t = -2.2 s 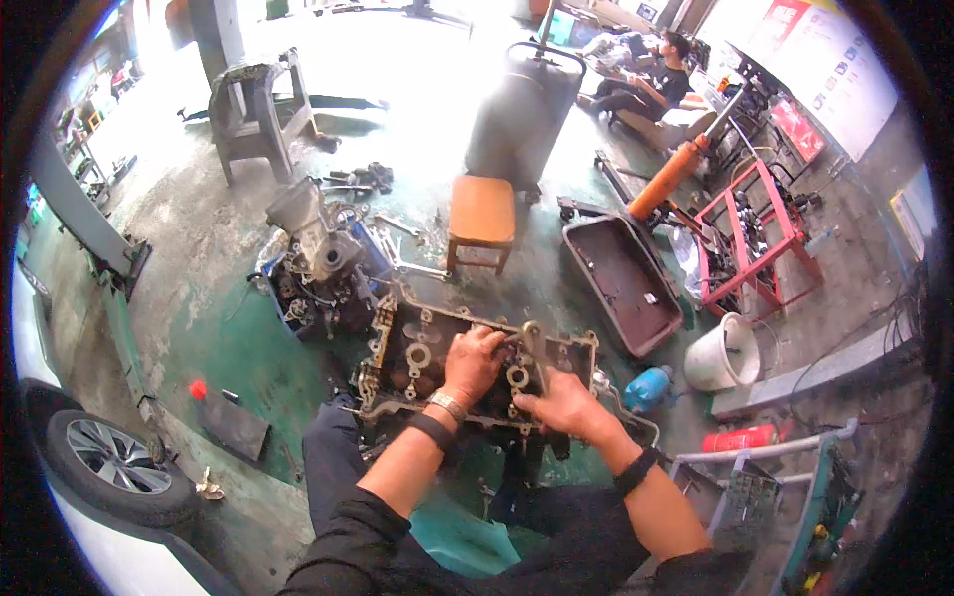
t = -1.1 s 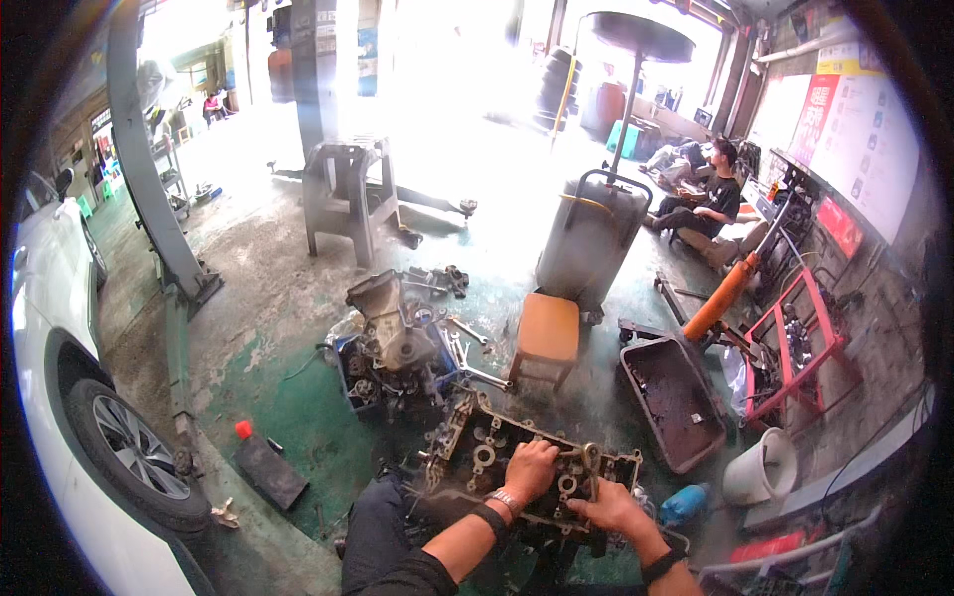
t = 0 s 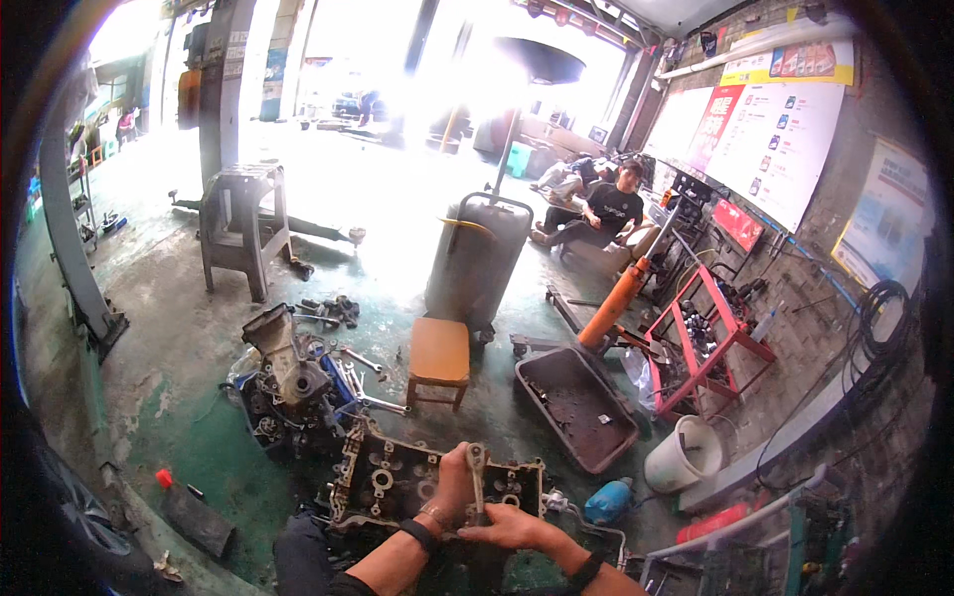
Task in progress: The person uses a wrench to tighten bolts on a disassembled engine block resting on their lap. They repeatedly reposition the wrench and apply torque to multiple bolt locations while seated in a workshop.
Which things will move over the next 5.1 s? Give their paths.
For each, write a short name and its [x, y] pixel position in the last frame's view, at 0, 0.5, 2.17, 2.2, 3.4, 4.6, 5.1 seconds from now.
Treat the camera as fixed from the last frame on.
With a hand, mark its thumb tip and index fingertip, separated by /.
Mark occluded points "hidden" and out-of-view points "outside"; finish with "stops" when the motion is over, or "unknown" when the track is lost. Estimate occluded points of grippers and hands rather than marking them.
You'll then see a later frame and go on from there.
metal ratchet wrench with black grip and socket extension: [480, 493] [489, 490] [506, 489] [505, 490] [529, 461] [486, 493] [529, 460]
right hand: [457, 536]/[462, 518] [477, 534]/[487, 513] [512, 534]/[534, 513] [508, 535]/[528, 515] [544, 468]/[549, 449] [480, 553]/[500, 533] [557, 467]/[556, 448]

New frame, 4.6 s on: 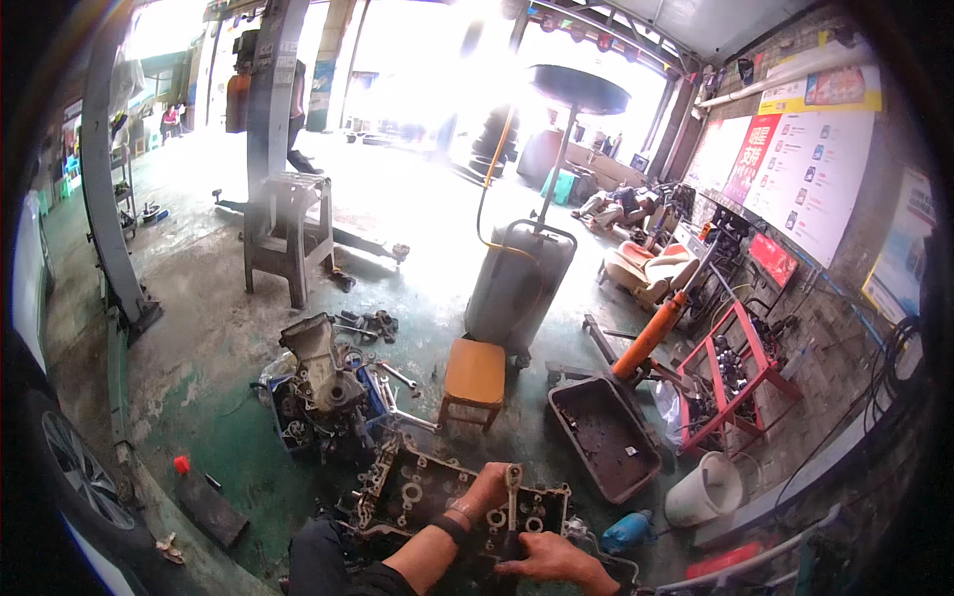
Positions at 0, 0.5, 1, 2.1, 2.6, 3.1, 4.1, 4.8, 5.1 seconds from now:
metal ratchet wrench with black grip and socket extension: [511, 514] [557, 485] [551, 498] [524, 517] [561, 488] [554, 495] [543, 510] [557, 495] [558, 484]
right hand: [500, 571]/[520, 554] [583, 494]/[583, 475] [565, 525]/[587, 513] [520, 573]/[536, 543] [579, 506]/[586, 492] [562, 516]/[579, 505] [542, 556]/[566, 535] [564, 517]/[578, 501] [574, 489]/[583, 468]

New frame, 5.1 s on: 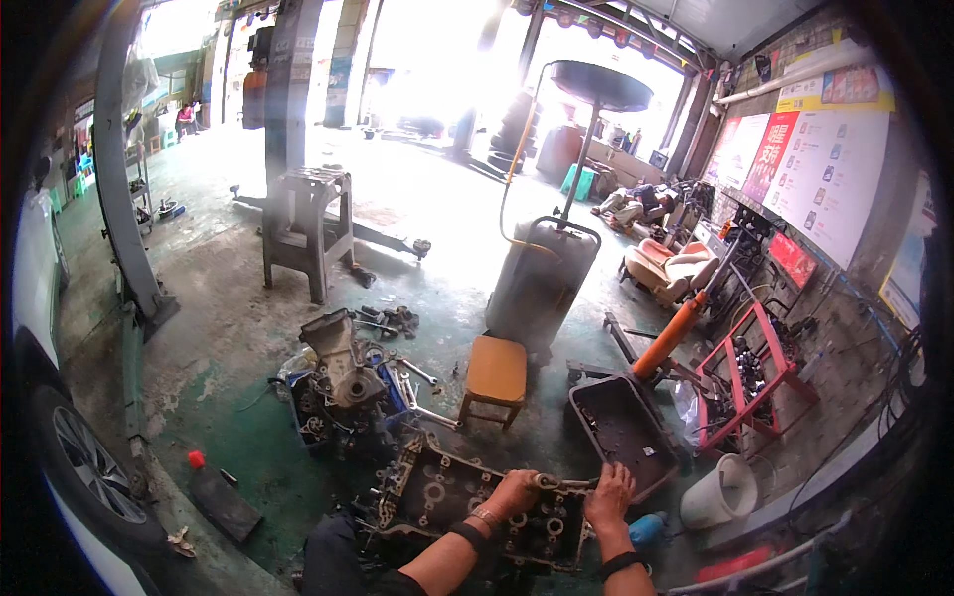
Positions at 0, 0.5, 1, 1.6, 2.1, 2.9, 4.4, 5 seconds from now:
metal ratchet wrench with black grip and socket extension: [580, 484] [576, 485] [577, 489] [578, 493] [573, 498] [574, 499] [573, 471] [561, 462]
left hand: [535, 490]/[543, 482] [540, 483]/[540, 479] [555, 471]/[542, 478] [551, 472]/[545, 474] [550, 468]/[541, 476] [547, 473]/[547, 471] [540, 481]/[541, 477] [540, 486]/[542, 477]
right hand: [596, 490]/[605, 468] [586, 493]/[597, 479] [584, 501]/[605, 498] [583, 506]/[604, 503] [579, 526]/[605, 510] [578, 528]/[600, 517] [576, 466]/[610, 455] [548, 455]/[578, 435]

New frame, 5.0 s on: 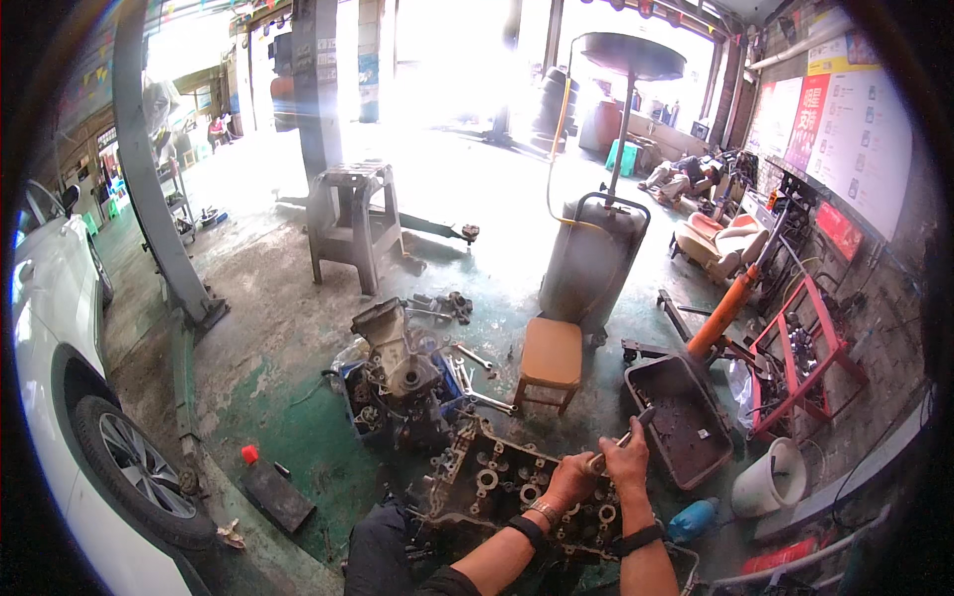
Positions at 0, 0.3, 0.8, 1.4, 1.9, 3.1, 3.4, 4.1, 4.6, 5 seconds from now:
metal ratchet wrench with black grip and socket extension: [616, 447] [618, 447] [619, 443] [612, 435] [613, 428] [638, 449] [643, 455] [630, 454] stops
left hand: [593, 472]/[596, 463] [595, 473]/[596, 464] [592, 469]/[604, 458] [587, 455]/[591, 455] [592, 444]/[589, 443] [541, 436]/[538, 436] [537, 477]/[536, 476] [544, 475]/[540, 476] stops
right hand: [602, 440]/[633, 418] [607, 441]/[631, 420] [612, 440]/[636, 422] [613, 434]/[632, 418] [615, 442]/[631, 415] [652, 461]/[658, 445] [637, 453]/[647, 439] [618, 455]/[628, 439] stops

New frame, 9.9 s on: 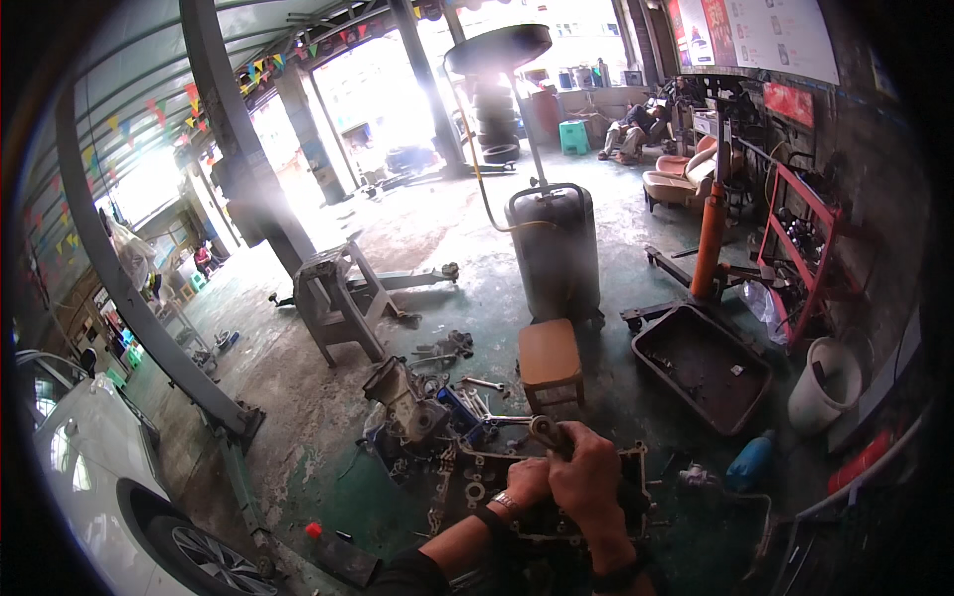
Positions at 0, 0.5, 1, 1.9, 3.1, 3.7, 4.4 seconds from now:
metal ratchet wrench with black grip and socket extension: [562, 444] [583, 446] [590, 456] [547, 464] [532, 470] [528, 475] [549, 443]
left hand: [558, 471]/[551, 472] [545, 482]/[543, 481] [540, 482]/[536, 479] [496, 454]/[510, 450] [508, 460]/[512, 469] [504, 460]/[517, 465] [492, 412]/[498, 438]
right hand: [556, 448]/[561, 429] [565, 444]/[571, 426] [561, 449]/[563, 435] [514, 465]/[522, 450] [518, 483]/[514, 465] [524, 476]/[516, 461] [578, 466]/[580, 449]

